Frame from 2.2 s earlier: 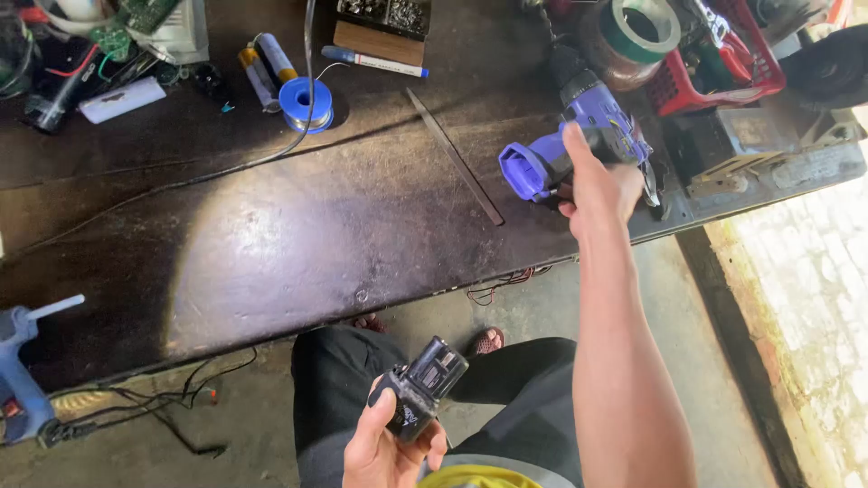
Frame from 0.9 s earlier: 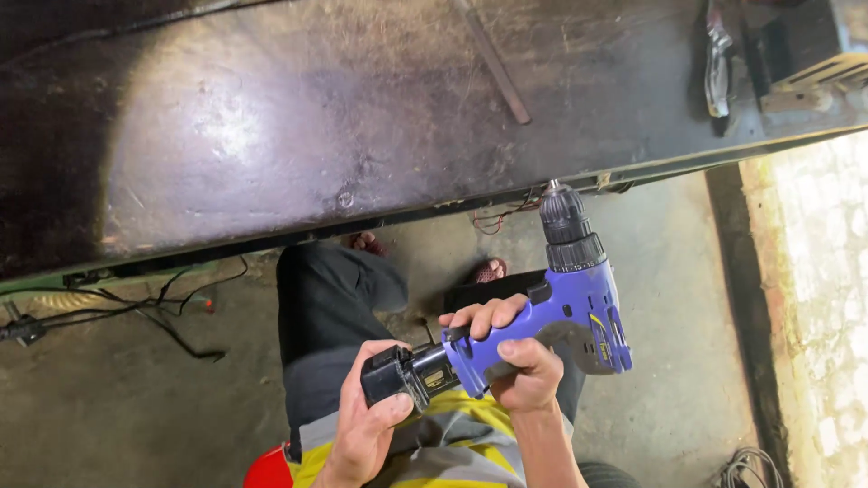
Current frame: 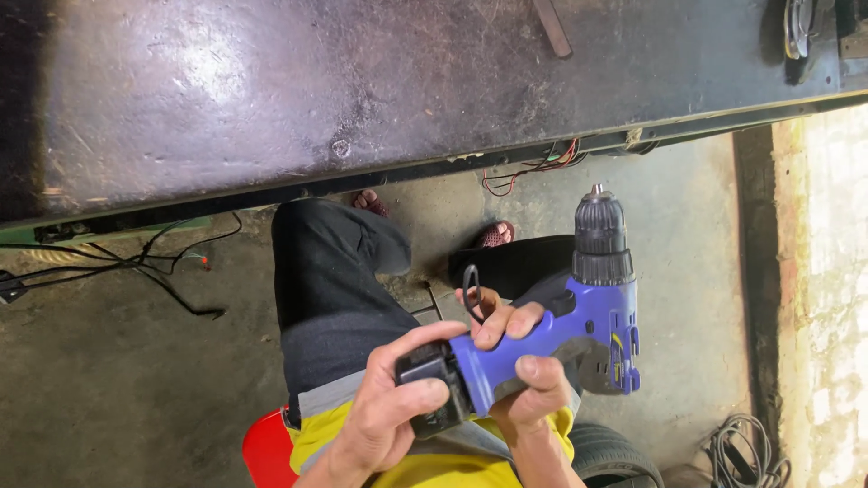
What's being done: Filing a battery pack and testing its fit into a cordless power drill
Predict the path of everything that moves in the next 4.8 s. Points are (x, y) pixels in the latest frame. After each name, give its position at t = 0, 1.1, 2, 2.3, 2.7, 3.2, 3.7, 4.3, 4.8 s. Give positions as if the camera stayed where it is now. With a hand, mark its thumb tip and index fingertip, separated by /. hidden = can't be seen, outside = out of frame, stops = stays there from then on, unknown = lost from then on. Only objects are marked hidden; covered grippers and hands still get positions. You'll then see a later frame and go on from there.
purple cordless drill: (576, 325) (555, 326) (515, 305) (510, 294) (500, 287) (513, 285) (519, 280) (499, 278) (469, 273)
black battery pack: (434, 388) (415, 388) (427, 389) (412, 385) (407, 379) (415, 381) (437, 390) (424, 384) (430, 388)
left hand: (441, 393)/(463, 333) (368, 326)/(445, 342) (388, 355)/(438, 333) (387, 379)/(430, 332) (396, 402)/(427, 327) (419, 411)/(437, 328) (437, 378)/(454, 334) (444, 418)/(440, 340) (425, 384)/(423, 358)
right hand: (521, 366)/(515, 336) (495, 371)/(487, 340) (503, 308)/(477, 315) (496, 304)/(471, 311) (481, 307)/(459, 306) (481, 318)/(466, 305) (493, 318)/(478, 306) (487, 310)/(453, 305) (453, 306)/(457, 338)

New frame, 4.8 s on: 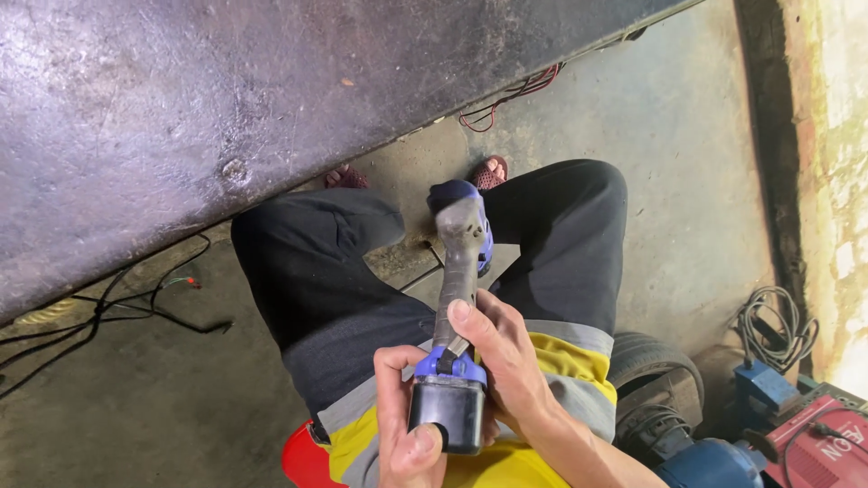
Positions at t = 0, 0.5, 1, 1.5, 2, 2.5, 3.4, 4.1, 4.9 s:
purple cordless drill: (461, 258) (456, 262) (455, 262) (433, 276) (440, 295) (466, 302) (550, 270) (554, 268) (542, 238)
black battery pack: (446, 413) (435, 409) (416, 400) (425, 366) (409, 439) (422, 431) (489, 397) (488, 394) (465, 381)
left hand: (437, 425)/(432, 369) (394, 412)/(424, 357) (359, 391)/(436, 346) (459, 395)/(427, 344) (366, 435)/(398, 378) (367, 420)/(453, 374) (545, 434)/(485, 360) (517, 395)/(462, 353) (493, 390)/(475, 373)
right hand: (452, 305)/(466, 333) (452, 292)/(467, 323) (438, 297)/(452, 316) (432, 316)/(454, 325) (502, 261)/(512, 240) (527, 347)/(537, 335) (514, 280)/(495, 289) (513, 283)/(501, 299) (565, 282)/(502, 277)

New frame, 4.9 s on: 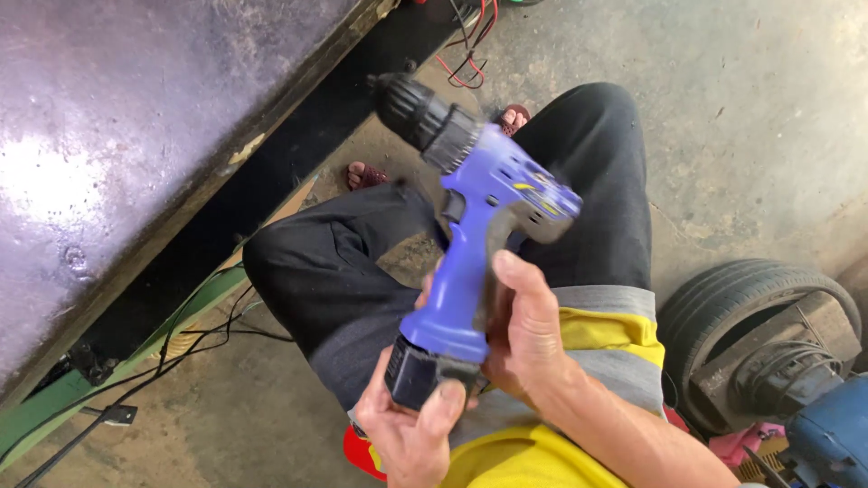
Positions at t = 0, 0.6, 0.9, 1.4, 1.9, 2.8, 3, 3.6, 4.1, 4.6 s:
purple cordless drill: (481, 210) (501, 239) (495, 241) (500, 246) (503, 235) (802, 200) outside outside outside outside
black battery pack: (429, 377) (448, 397) (447, 408) (434, 398) (445, 400) (357, 407) (315, 377) (60, 325) outside outside
left hand: (456, 383)/(443, 365) (467, 403)/(465, 388) (473, 420)/(451, 414) (442, 399)/(459, 412) (465, 407)/(448, 406) (412, 410)/(332, 366) (365, 402)/(302, 333) (181, 328)/outside outside (15, 150)/outside
right hand: (501, 257)/(446, 263) (468, 277)/(465, 261) (465, 286)/(460, 271) (469, 292)/(461, 271) (477, 291)/(468, 269) (787, 208)/(787, 162) outside outside outside outside

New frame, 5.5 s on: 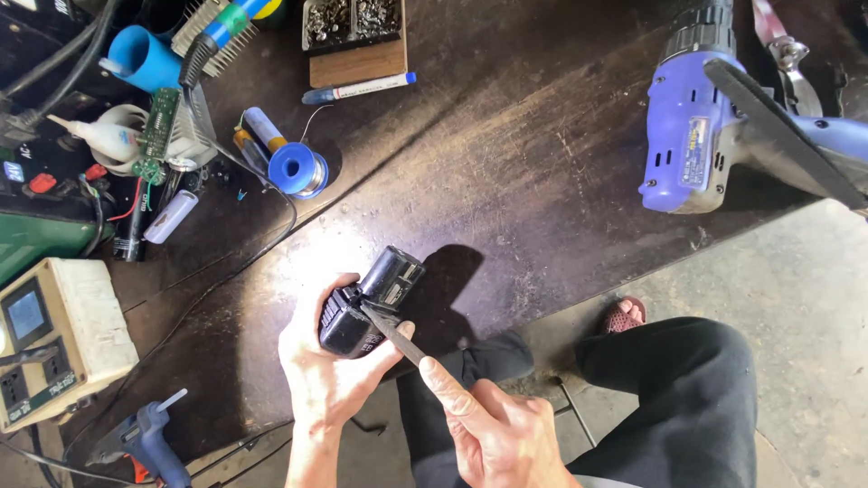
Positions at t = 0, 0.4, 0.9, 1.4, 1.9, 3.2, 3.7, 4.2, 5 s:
slim pointed metal file: (411, 352) (389, 333) (372, 297) (444, 373) (421, 351) (391, 308) (576, 163) stops
left hand: (407, 330)/(357, 282) (403, 338)/(357, 287) (395, 343)/(358, 292) (406, 328)/(356, 289) (405, 336)/(361, 290) (410, 317)/(362, 271) unknown
right hand: (456, 397)/(433, 362) (438, 381)/(407, 348) (413, 359)/(383, 318) (470, 429)/(463, 366) (480, 397)/(438, 353) (442, 363)/(427, 327) (567, 309)/(576, 279) (648, 359)/(639, 354) (589, 368)/(586, 362)

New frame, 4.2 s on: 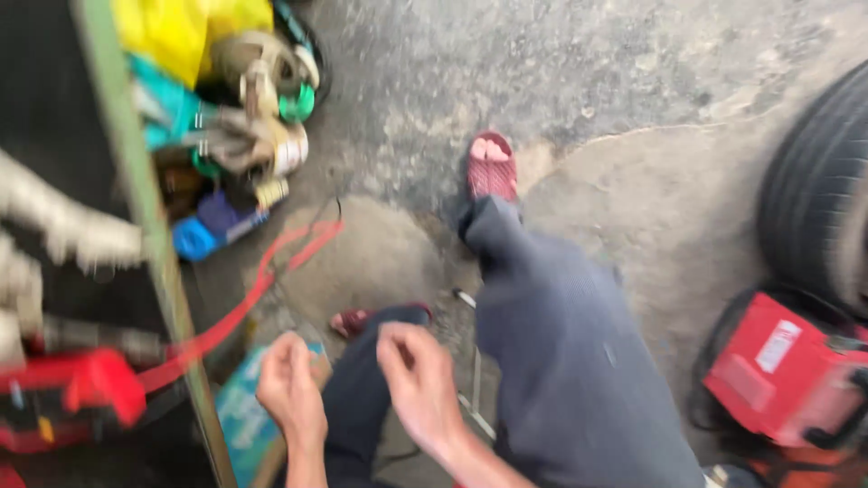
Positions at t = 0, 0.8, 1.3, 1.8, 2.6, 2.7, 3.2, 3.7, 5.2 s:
wide flat metal file: hidden hidden (340, 400) outside outside outside outside outside outside
left hand: (295, 343)/(301, 340) (120, 240)/(120, 244) (355, 428)/(340, 415) outside outside outside outside outside outside
right hand: (380, 349)/(375, 345) (371, 382)/(369, 373) (352, 357)/(372, 326) outside outside outside outside outside outside

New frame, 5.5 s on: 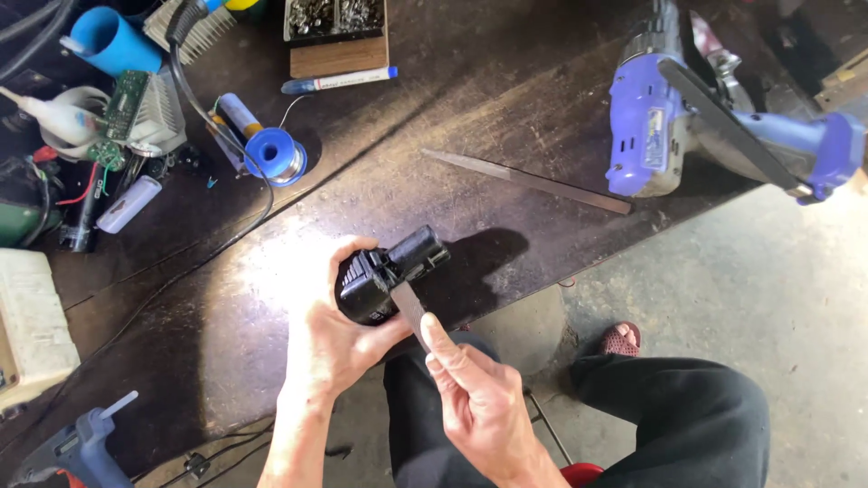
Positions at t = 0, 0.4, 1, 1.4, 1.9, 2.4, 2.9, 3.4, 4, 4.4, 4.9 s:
wide flat metal file: (418, 323) (400, 298) (417, 309) (391, 276) (411, 296) (405, 285) (377, 247) (443, 312) (413, 304) (411, 294) (401, 284)
right hand: (436, 364)/(432, 323) (426, 351)/(421, 305) (436, 347)/(431, 310) (419, 335)/(411, 289) (430, 340)/(424, 301) (423, 333)/(414, 283) (402, 299)/(395, 248) (455, 366)/(453, 316) (429, 353)/(425, 297) (426, 343)/(422, 294) (424, 332)/(417, 282)

